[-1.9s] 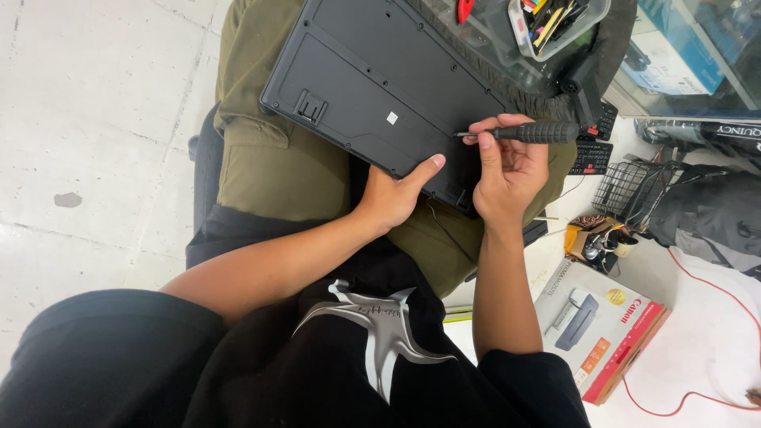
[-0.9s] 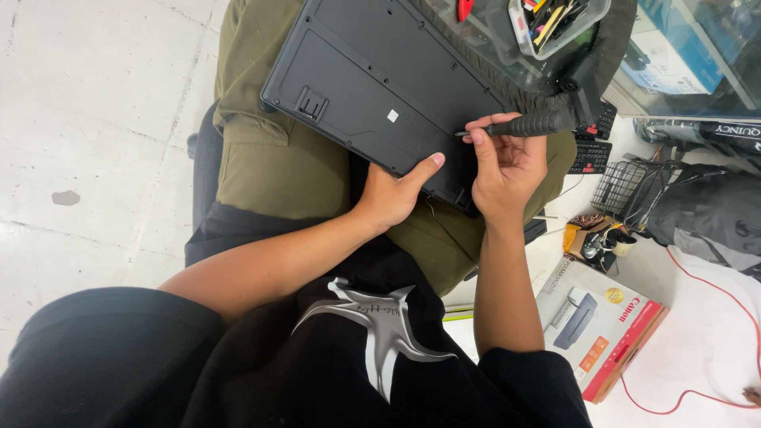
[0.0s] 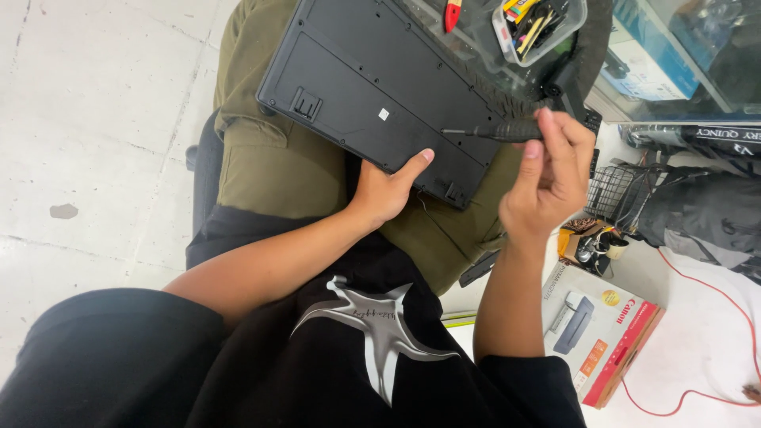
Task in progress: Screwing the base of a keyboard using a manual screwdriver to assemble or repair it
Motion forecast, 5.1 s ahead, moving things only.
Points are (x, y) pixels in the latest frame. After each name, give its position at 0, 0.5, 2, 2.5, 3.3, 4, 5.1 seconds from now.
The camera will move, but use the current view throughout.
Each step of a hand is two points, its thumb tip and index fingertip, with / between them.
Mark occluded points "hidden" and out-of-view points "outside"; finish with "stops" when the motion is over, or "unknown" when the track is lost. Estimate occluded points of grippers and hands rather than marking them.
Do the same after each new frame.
black-handled screwdriver: (507, 131) (496, 140) (481, 141) (481, 132) (479, 134) (474, 129) (474, 119)
right hand: (536, 139)/(546, 110) (531, 143)/(526, 135) (496, 136)/(494, 136) (498, 131)/(504, 116) (495, 130)/(514, 119) (489, 113)/(499, 102) (478, 117)/(492, 94)

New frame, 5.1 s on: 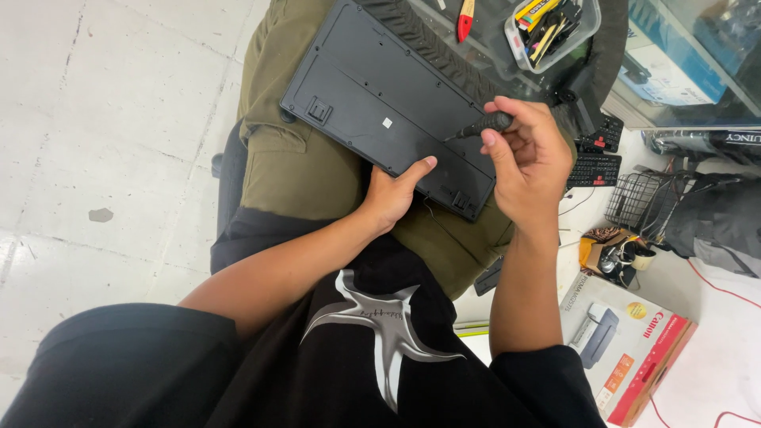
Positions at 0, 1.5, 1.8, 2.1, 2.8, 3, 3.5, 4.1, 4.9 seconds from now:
black-handled screwdriver: (482, 126) (487, 133) (485, 128) (483, 132) (488, 131) (487, 134) (489, 130) (486, 133) outside
left hand: (437, 155)/(416, 140) (432, 157)/(411, 138) (433, 157)/(411, 138) (432, 157)/(411, 138) (433, 157)/(410, 138) (432, 156)/(410, 138) (434, 155)/(412, 137) (435, 155)/(412, 136) (448, 183)/(437, 161)
right hand: (486, 124)/(499, 101) (496, 112)/(517, 112) (502, 125)/(504, 108) (497, 118)/(521, 114) (503, 124)/(513, 112) (503, 130)/(511, 116) (507, 133)/(512, 115) (498, 129)/(516, 118) outside

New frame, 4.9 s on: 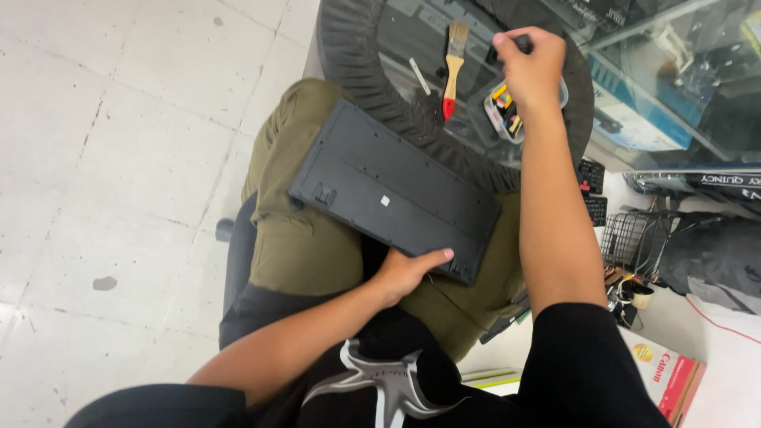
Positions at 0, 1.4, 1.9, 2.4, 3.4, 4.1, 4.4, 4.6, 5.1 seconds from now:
black keyboard with white sticker: (396, 190) (389, 193) (390, 193) (389, 176) (402, 180) stops
black-handled screwdriver: (516, 46) (491, 23) (480, 7) (495, 64) (538, 227) (528, 261) (513, 292) (510, 293) (493, 275)
left hand: (449, 253)/(437, 229) (443, 252)/(441, 244) (445, 246)/(439, 240) (442, 229)/(426, 225) (447, 245)/(436, 229) (449, 243)/(443, 230) (448, 240)/(443, 229) (437, 230)/(441, 225) (437, 242)/(430, 223)
right hand: (499, 36)/(499, 44) (483, 19)/(480, 12) (473, 9)/(476, 9) unknown

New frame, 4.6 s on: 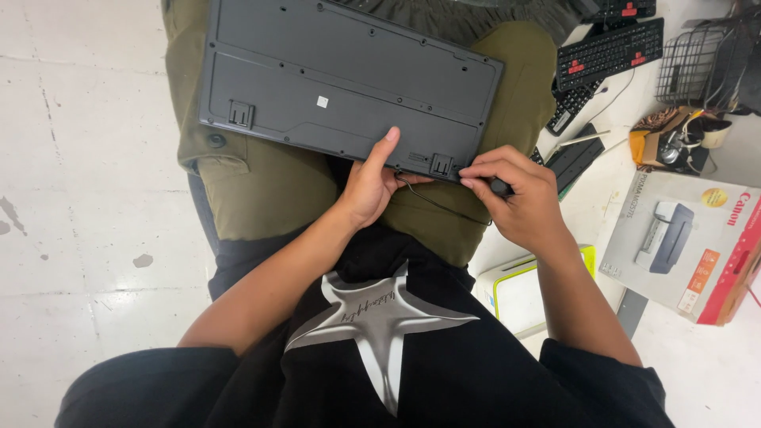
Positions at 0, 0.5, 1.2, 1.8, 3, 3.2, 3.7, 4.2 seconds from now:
black-handled screwdriver: (497, 185) (468, 171) (455, 165) (513, 148) (482, 120) (480, 125) (459, 154) (447, 165)
left hand: (398, 133)/(410, 124) (405, 147)/(398, 126) (414, 151)/(400, 129) (415, 154)/(410, 139) (423, 158)/(416, 137) (423, 158)/(418, 135) (426, 158)/(414, 130) (424, 156)/(414, 129)
right hand: (464, 175)/(462, 172) (438, 158)/(435, 156) (428, 157)/(423, 154) (492, 162)/(492, 120) (465, 134)/(512, 87) (460, 141)/(513, 91) (469, 161)/(461, 140) (462, 168)/(466, 149)

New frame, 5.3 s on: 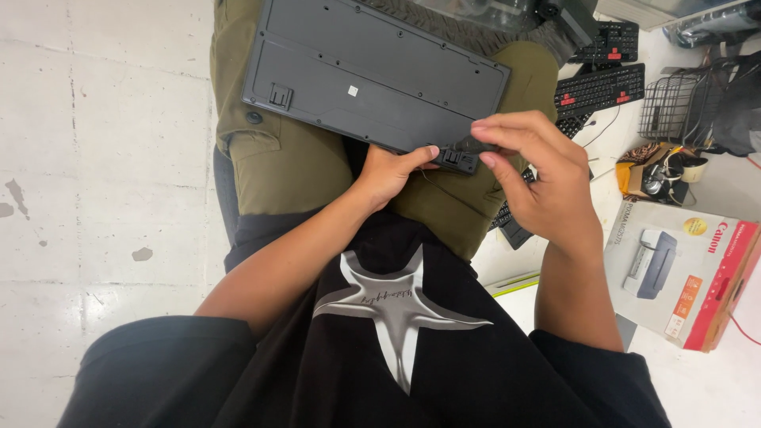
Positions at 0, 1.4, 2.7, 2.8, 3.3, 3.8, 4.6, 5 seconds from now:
black-handled screwdriver: (474, 144) (469, 137) (486, 135) (486, 133) (490, 135) (479, 142) (478, 136) (479, 133)
left hand: (438, 148)/(429, 128) (422, 137)/(412, 117) (420, 137)/(421, 121) (420, 136)/(420, 120) (419, 136)/(419, 122) (419, 135)/(421, 124) (419, 136)/(407, 116) (417, 135)/(407, 118)
right hand: (480, 148)/(477, 133) (467, 142)/(472, 120) (466, 131)/(493, 129) (482, 133)/(480, 120) (483, 135)/(483, 116) (473, 143)/(477, 128) (485, 142)/(482, 122) (468, 134)/(487, 118)

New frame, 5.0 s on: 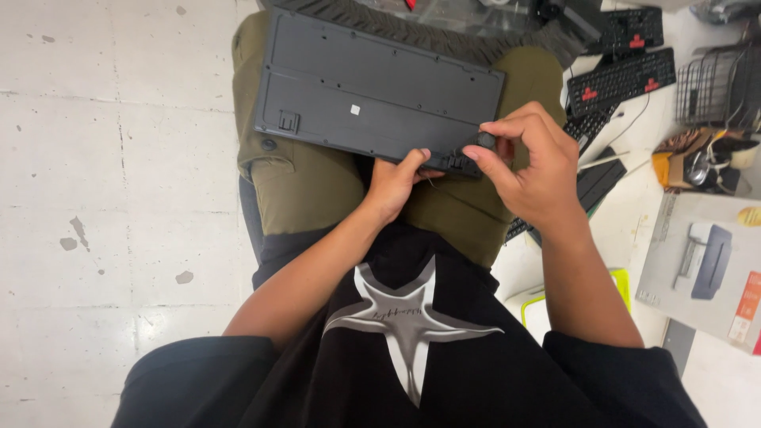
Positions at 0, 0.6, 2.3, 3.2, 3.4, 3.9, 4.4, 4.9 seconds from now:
black keyboard with white sticker: (378, 94) (377, 103) (364, 96) stops
black-handled screwdriver: (479, 143) outside (519, 3) (483, 151) (477, 153) (463, 161) (471, 161) (510, 140)
left hand: (426, 148)/(416, 132) (441, 161)/(435, 148) (443, 153)/(434, 143) (457, 163)/(446, 146) stops
right hand: (469, 144)/(486, 128) outside (475, 19)/(482, 6) (468, 148)/(472, 129) (466, 150)/(468, 131) (465, 154)/(459, 140) (463, 157)/(463, 139) (492, 147)/(492, 119)

